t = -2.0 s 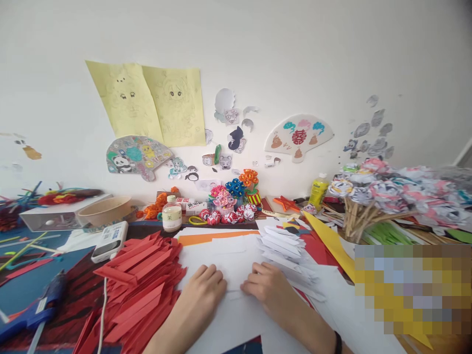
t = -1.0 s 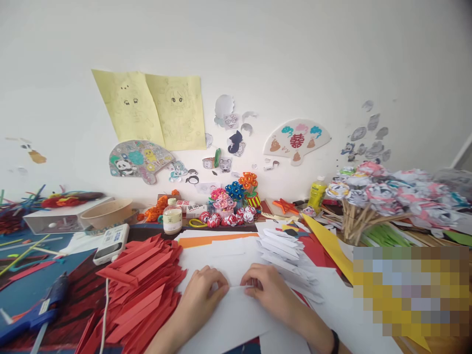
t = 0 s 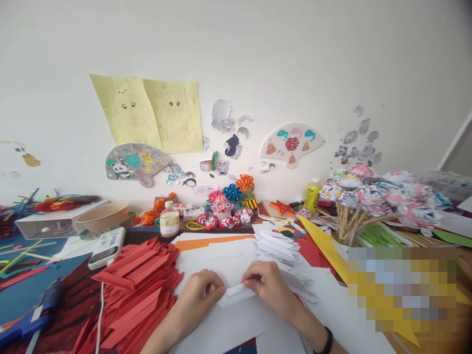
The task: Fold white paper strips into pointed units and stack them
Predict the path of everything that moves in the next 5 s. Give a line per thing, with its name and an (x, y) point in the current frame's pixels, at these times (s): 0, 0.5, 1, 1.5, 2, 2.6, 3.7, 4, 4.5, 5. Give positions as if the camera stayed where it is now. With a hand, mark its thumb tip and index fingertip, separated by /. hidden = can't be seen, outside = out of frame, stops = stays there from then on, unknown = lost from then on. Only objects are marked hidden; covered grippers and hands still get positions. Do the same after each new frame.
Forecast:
white paper strip: (235, 294) (234, 293) (232, 291) (234, 294) (234, 291) (235, 294) (230, 284) (233, 286) (234, 286) (231, 284)
left hand: (223, 287)/(225, 295) (224, 284)/(227, 292) (222, 282)/(225, 289) (227, 289)/(229, 295) (223, 291)/(228, 296) (224, 301)/(224, 307) (222, 282)/(220, 289) (224, 283)/(219, 292) (226, 283)/(219, 292) (223, 279)/(219, 290)
right hand: (249, 281)/(242, 287) (244, 283)/(239, 287) (241, 280)/(244, 283) (242, 291)/(241, 289) (243, 288)/(243, 294) (250, 294)/(248, 303) (241, 281)/(239, 285) (240, 287)/(243, 296) (243, 284)/(244, 297) (240, 285)/(243, 293)

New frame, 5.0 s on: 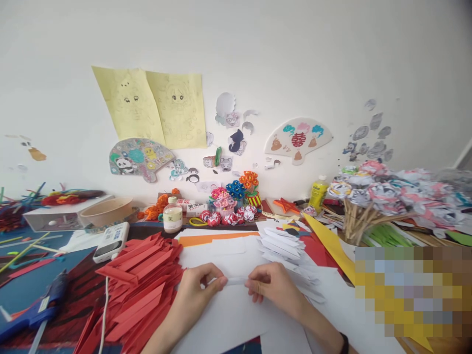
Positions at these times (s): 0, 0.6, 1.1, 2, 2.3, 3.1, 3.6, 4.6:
left hand: (227, 276)/(223, 287) (225, 273)/(221, 287) (227, 277)/(220, 289) (239, 286)/(237, 301) (237, 282)/(237, 297) (236, 285)/(234, 301) (232, 282)/(230, 296) (231, 280)/(232, 284)

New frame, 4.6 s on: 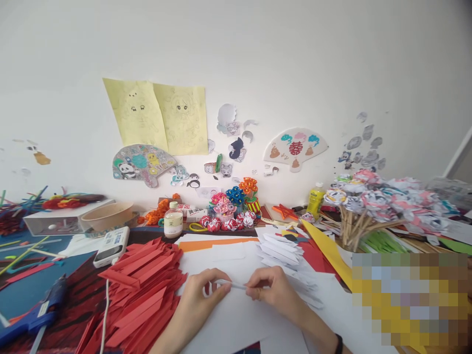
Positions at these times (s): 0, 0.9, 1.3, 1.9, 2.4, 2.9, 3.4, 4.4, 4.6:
white paper strip: (236, 285) (237, 280) (236, 284) (236, 286) (238, 288) (239, 291) (239, 296) stops
left hand: (232, 284)/(232, 288) (227, 277)/(227, 281) (229, 279)/(231, 280) (232, 281)/(233, 288) (233, 282)/(234, 289) (235, 288)/(236, 294) (237, 295)/(238, 301) (235, 294)/(237, 299) (235, 298)/(237, 304)
right hand: (245, 292)/(246, 292) (250, 274)/(245, 284) (247, 285)/(244, 283) (242, 291)/(240, 287) (244, 290)/(245, 293) (244, 293)/(244, 297) (244, 296)/(242, 303) (245, 295)/(243, 299) (244, 299)/(243, 303)

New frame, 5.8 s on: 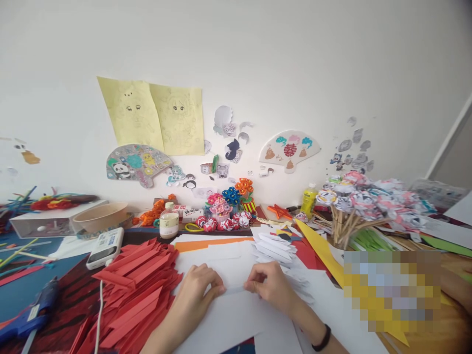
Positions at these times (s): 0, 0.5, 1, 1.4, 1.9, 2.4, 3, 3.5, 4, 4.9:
white paper strip: (234, 289) (231, 273) (233, 277) (235, 278) (280, 250) (275, 250) hidden hidden hidden hidden
left hand: (223, 283)/(220, 291) (217, 271)/(216, 284) (223, 275)/(219, 291) (223, 272)/(221, 287) (217, 267)/(220, 275) (219, 259)/(219, 263) (214, 252)/(218, 255) (216, 248)/(220, 247) (215, 252)/(218, 241) (224, 256)/(229, 245)
right hand: (245, 281)/(252, 287) (247, 274)/(243, 266) (252, 271)/(247, 271) (257, 267)/(252, 277) (292, 245)/(287, 248) (292, 247)/(287, 250) (259, 249)/(258, 259) (233, 244)/(235, 240) (228, 251)/(229, 262) (233, 245)/(232, 258)

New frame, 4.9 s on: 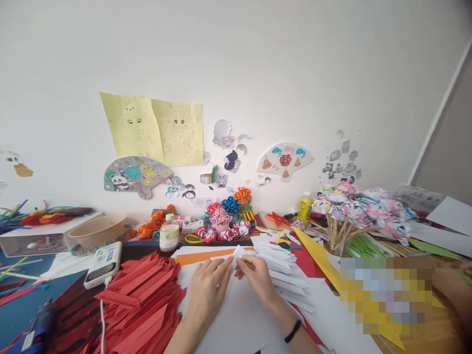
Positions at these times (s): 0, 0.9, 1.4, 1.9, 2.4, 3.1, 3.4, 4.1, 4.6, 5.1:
white paper strip: (235, 262) (224, 284) (223, 291) (224, 293) (229, 290) (236, 280) (238, 276) (243, 268) (242, 265) (241, 272)
left hand: (228, 269)/(233, 258) (226, 261)/(227, 266) (225, 262)/(227, 267) (225, 262)/(225, 269) (227, 266)/(227, 278) (231, 270)/(227, 286) (235, 271)/(231, 287) (239, 276)/(235, 292) (235, 272)/(229, 289) (234, 272)/(234, 291)
right hand: (237, 257)/(235, 271) (229, 270)/(232, 286) (229, 272)/(231, 282) (229, 275)/(232, 283) (232, 272)/(234, 280) (237, 265)/(239, 273) (240, 262)/(242, 271) (246, 256)/(247, 264) (248, 253)/(248, 262) (244, 260)/(237, 259)

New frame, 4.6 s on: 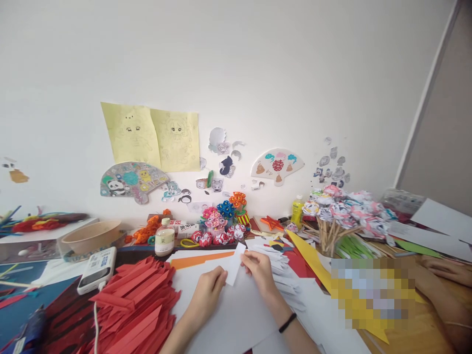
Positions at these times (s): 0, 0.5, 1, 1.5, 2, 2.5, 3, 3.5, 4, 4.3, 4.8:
white paper strip: (235, 265) (233, 270) (227, 283) (227, 284) (229, 284) (232, 282) (233, 291) (232, 290) (233, 291) (233, 289) (232, 287)
left hand: (228, 272)/(223, 288) (227, 272)/(227, 291) (223, 265)/(222, 271) (217, 268)/(217, 266) (220, 267)/(223, 268) (221, 266)/(221, 267) (222, 268)/(221, 270) (221, 266)/(221, 271) (221, 268)/(222, 273) (224, 270)/(222, 282) (222, 267)/(221, 270)
right hand: (241, 254)/(241, 263) (236, 259)/(230, 259) (226, 274)/(220, 270) (225, 273)/(222, 267) (223, 271)/(229, 278) (225, 272)/(223, 272) (225, 272)/(240, 281) (225, 274)/(242, 277) (225, 273)/(245, 275) (226, 270)/(244, 275) (228, 269)/(234, 273)

